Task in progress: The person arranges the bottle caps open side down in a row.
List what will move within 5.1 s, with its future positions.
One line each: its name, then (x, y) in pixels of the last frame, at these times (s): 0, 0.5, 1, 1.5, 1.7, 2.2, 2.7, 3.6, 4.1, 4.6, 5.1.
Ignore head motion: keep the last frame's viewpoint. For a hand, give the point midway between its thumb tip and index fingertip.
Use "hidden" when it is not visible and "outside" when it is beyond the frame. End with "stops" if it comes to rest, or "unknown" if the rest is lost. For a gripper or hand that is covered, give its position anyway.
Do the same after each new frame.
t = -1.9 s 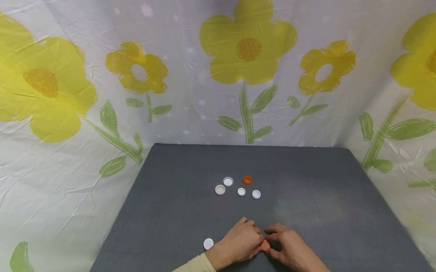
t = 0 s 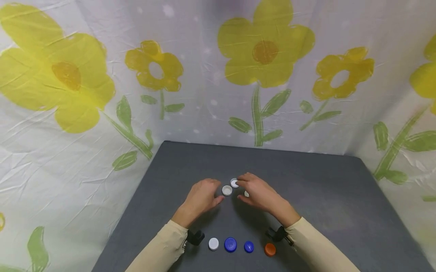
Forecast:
off-white bottle cap: (227, 190) (227, 190) (227, 190) (227, 190) (227, 191) (227, 190) (231, 193) (232, 199) (229, 200) (223, 199) (217, 209)
left hand: (218, 190) (218, 193) (218, 194) (218, 194) (219, 194) (219, 193) (224, 193) (225, 202) (223, 202) (214, 200) (208, 209)
right hand: (234, 190) (227, 190) (226, 190) (225, 190) (225, 191) (225, 190) (229, 192) (232, 200) (228, 200) (221, 200) (215, 210)

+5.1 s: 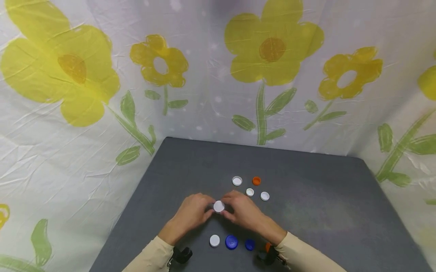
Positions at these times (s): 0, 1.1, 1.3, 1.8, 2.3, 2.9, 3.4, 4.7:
left hand: (210, 207) (205, 213) (207, 208) (218, 189) (227, 181) (228, 182) (227, 181) (232, 186)
right hand: (217, 207) (218, 213) (222, 204) (236, 183) (239, 180) (239, 183) (238, 181) (239, 187)

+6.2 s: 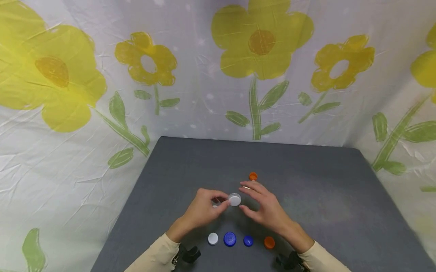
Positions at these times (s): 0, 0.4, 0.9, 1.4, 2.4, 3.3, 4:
translucent white bottle cap: (234, 199) (234, 200) (234, 198) (230, 202) (228, 211) stops
left hand: (227, 202) (227, 202) (227, 198) (224, 202) (219, 213) (223, 201) (235, 187)
right hand: (235, 198) (231, 199) (233, 198) (229, 203) (227, 213) (237, 199) (248, 185)

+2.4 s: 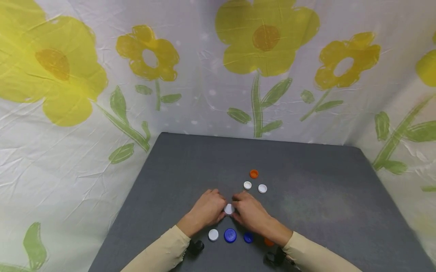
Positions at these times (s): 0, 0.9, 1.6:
left hand: (220, 210) (224, 198) (236, 184)
right hand: (228, 210) (238, 197) (249, 183)

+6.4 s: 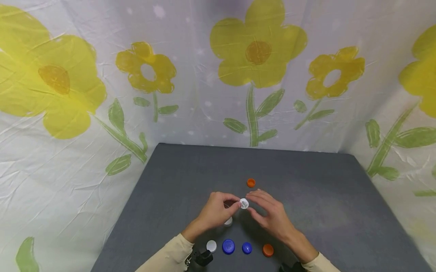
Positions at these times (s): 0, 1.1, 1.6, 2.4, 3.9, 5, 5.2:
small white bottle cap with dark print: (244, 203) (247, 205) (247, 208) (245, 219) stops
left hand: (238, 203) (243, 207) (243, 209) (238, 220) (236, 209) (250, 198) (250, 198)
right hand: (243, 203) (244, 206) (244, 209) (244, 218) (249, 211) (260, 197) (259, 199)

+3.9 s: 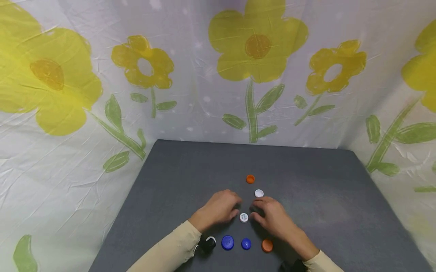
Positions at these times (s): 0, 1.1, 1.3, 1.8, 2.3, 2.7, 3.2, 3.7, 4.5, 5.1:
white bottle cap with green logo: (259, 193) (259, 193) (260, 194) (260, 194) (258, 194) (257, 198) (256, 209) (254, 206) (261, 203) (263, 213)
left hand: (235, 206) (249, 195) (249, 195) (250, 195) (248, 195) (248, 198) (249, 207) (248, 207) (253, 203) (256, 214)
right hand: (248, 208) (259, 194) (258, 195) (258, 195) (255, 194) (254, 197) (250, 208) (251, 205) (258, 204) (259, 213)

